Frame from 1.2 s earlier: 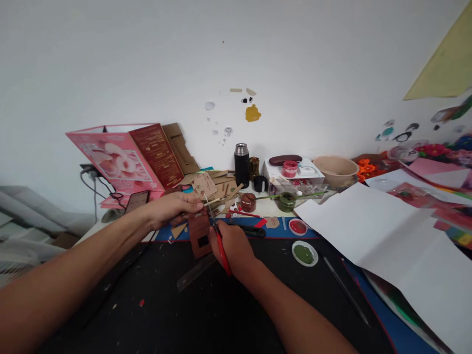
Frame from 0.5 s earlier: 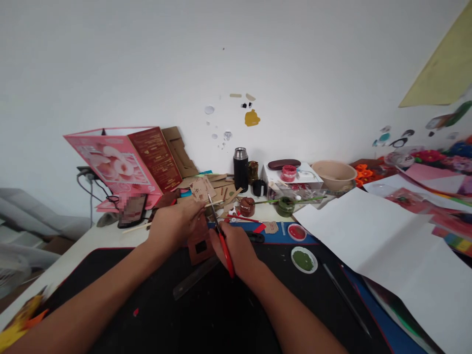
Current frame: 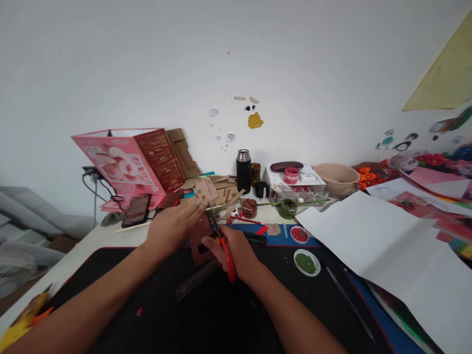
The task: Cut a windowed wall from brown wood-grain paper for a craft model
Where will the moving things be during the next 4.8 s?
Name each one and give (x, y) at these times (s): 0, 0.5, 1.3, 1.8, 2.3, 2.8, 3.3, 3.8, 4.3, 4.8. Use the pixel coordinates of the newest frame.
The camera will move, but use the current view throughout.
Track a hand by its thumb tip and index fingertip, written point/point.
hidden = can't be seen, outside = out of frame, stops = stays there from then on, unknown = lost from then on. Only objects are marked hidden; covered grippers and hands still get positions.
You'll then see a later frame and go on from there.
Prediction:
red-handled scissors: (222, 243) (219, 250) (222, 245) (223, 241) (221, 245) (220, 249) (217, 251) (226, 242) (224, 243) (222, 244)
thin wooden stick: (174, 215) (175, 223) (184, 219) (178, 217) (172, 217) (170, 221) (184, 223) (185, 218) (177, 217) (171, 218)
left hand: (189, 215)/(203, 208) (201, 216)/(206, 218) (209, 212)/(196, 223) (202, 210)/(205, 208) (191, 217)/(201, 211) (197, 217)/(200, 218) (202, 218)/(202, 223) (210, 211)/(212, 213) (195, 215)/(206, 205) (188, 220)/(203, 210)
right hand: (202, 241)/(212, 244) (210, 239)/(211, 245) (214, 235)/(215, 241) (211, 235)/(215, 239) (200, 242)/(211, 244) (206, 241)/(210, 248) (208, 241)/(210, 245) (217, 232)/(217, 239) (209, 237)/(216, 240) (201, 243)/(213, 242)

